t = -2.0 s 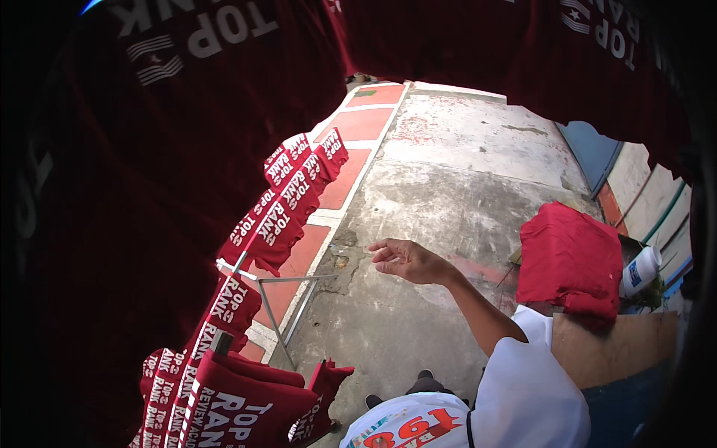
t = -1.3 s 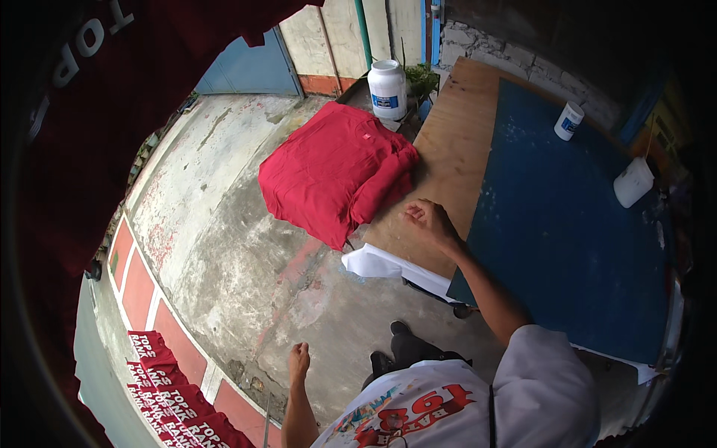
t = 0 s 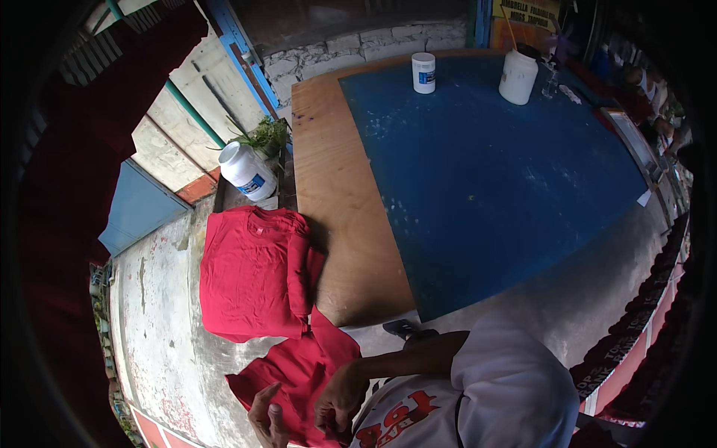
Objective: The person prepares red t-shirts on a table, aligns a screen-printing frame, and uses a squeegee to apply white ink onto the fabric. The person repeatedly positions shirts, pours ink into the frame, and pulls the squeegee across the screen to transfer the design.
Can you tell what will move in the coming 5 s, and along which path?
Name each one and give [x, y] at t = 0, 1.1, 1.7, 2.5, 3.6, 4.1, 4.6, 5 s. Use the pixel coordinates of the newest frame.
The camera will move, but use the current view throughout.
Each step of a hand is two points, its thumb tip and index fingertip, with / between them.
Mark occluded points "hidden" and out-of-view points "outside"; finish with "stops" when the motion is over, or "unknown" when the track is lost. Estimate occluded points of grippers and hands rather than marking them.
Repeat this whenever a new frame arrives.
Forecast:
plain red t-shirt: [298, 375] [522, 297] [503, 157] [468, 197] [467, 206] [467, 206] hidden hidden
left hand: [275, 403]/[275, 383] [449, 329]/[441, 330] [372, 52]/[367, 82] [427, 259]/[408, 248] [413, 311]/[404, 316] outside outside outside
right hand: [345, 433]/[337, 438] [601, 268]/[600, 264] [596, 66]/[601, 66] [545, 220]/[553, 204] [548, 224]/[554, 213] unknown

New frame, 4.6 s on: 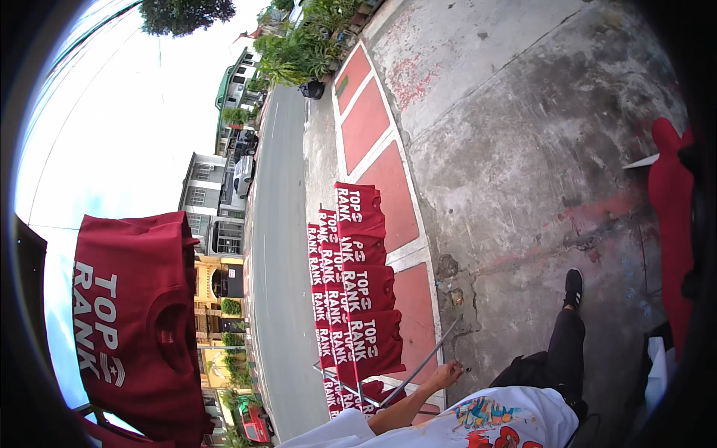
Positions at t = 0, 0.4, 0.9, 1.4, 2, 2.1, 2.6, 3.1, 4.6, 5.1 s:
left hand: [462, 370]/[458, 369] [448, 318]/[447, 324] [390, 231]/[393, 237] [452, 192]/[458, 195] [387, 180]/[390, 181] [389, 178]/[392, 181] [337, 185]/[341, 185] [352, 206]/[358, 208] [358, 170]/[368, 162] [359, 145]/[360, 136]

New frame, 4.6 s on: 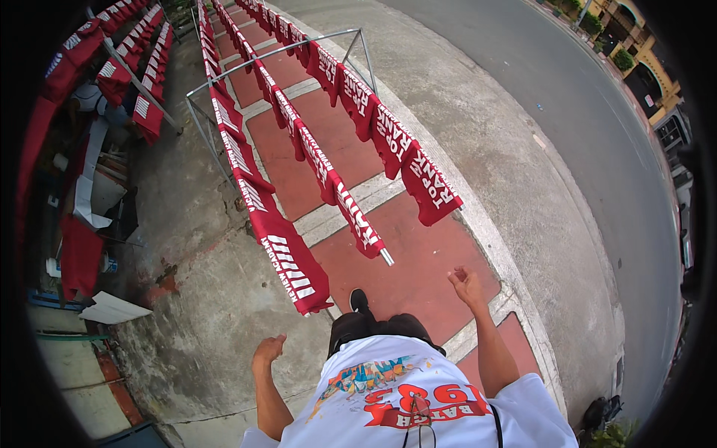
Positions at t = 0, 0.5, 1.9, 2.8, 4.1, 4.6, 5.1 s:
left hand: [283, 335]/[278, 346] [318, 381]/[323, 395] [319, 382]/[329, 391] [136, 420]/[127, 395] [99, 295]/[101, 295] [143, 320]/[147, 325] [104, 203]/[105, 206]
right hand: [448, 274]/[456, 269] [443, 203]/[454, 194] [348, 246]/[347, 219] [152, 320]/[151, 333] [192, 293]/[205, 294] [139, 194]/[150, 193] [124, 165]/[130, 160]

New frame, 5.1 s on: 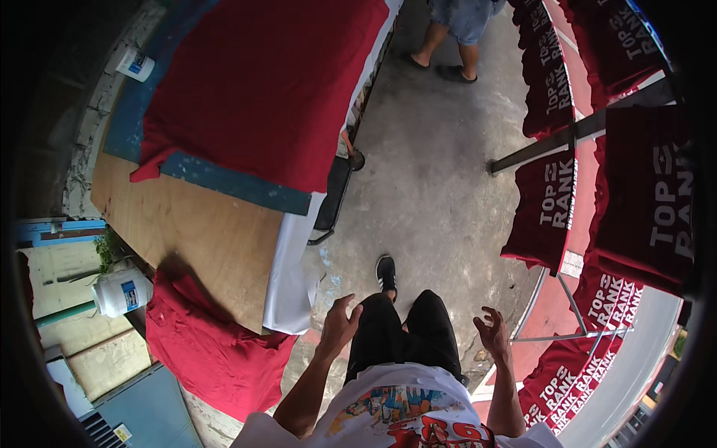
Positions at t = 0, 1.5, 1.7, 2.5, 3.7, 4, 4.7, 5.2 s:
left hand: [359, 309]/[351, 298] outside outside outside unknown
right hand: [474, 319]/[484, 307] [492, 56]/[496, 66] [486, 40]/[490, 50] outside unknown

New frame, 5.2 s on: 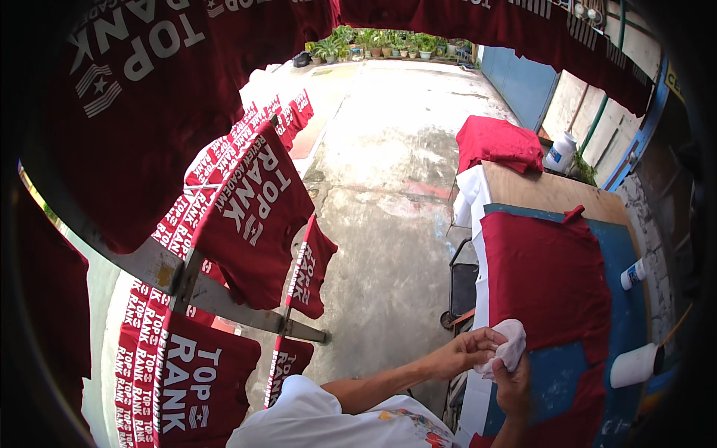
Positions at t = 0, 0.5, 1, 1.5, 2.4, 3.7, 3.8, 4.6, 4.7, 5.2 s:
white rag: [505, 345] [492, 272] [469, 189] [417, 171] [394, 128] [358, 86] [358, 86] [354, 95] [353, 94] [345, 93]
left hand: [490, 356]/[505, 342] [473, 292]/[486, 263] [460, 196]/[465, 177] [431, 146]/[425, 142] [392, 106]/[389, 108] [348, 67]/[350, 74] [348, 67]/[349, 74] [310, 100]/[303, 103] [297, 108]/[287, 110] [293, 115]/[282, 117]
right hand: [498, 359]/[503, 340] [491, 278]/[492, 270] [467, 190]/[469, 186] [431, 162]/[428, 163] [400, 119]/[395, 124] [357, 80]/[356, 83] [356, 80]/[355, 84] [350, 90]/[350, 94] [348, 90]/[348, 94] [340, 89]/[340, 94]

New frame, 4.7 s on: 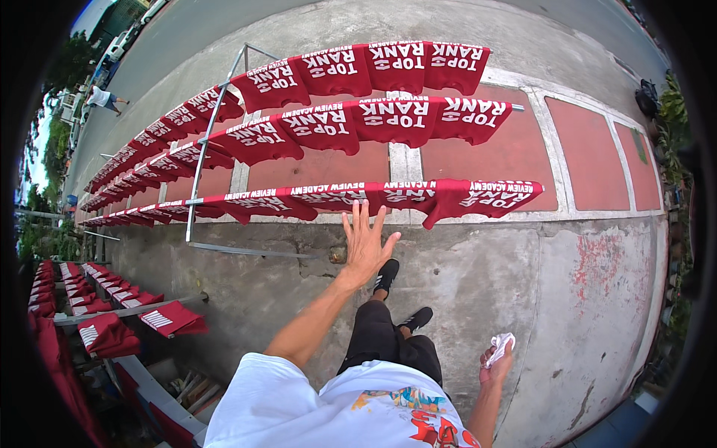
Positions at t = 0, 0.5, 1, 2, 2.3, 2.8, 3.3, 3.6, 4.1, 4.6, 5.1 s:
white rag: [500, 347] [493, 337] [497, 329] [498, 299] [498, 298] [497, 291] [408, 275] [363, 340] [347, 383] [249, 417] [196, 399]
left hand: [400, 238]/[385, 209] [410, 211]/[401, 181] [404, 208]/[398, 179] [351, 205]/[337, 182] [298, 195]/[278, 183] [282, 195]/[263, 189] [374, 265]/[385, 254] [357, 345]/[372, 329] [310, 418]/[319, 404] [247, 427]/[248, 411] [196, 408]/[200, 398]
right hand: [514, 338]/[497, 341] [508, 327]/[491, 329] [511, 317]/[495, 320] [509, 284]/[495, 286] [509, 283]/[494, 288] [506, 274]/[491, 280] [414, 275]/[409, 267] [365, 347]/[359, 333] [342, 383]/[342, 381] [249, 420]/[246, 408] [193, 397]/[200, 399]

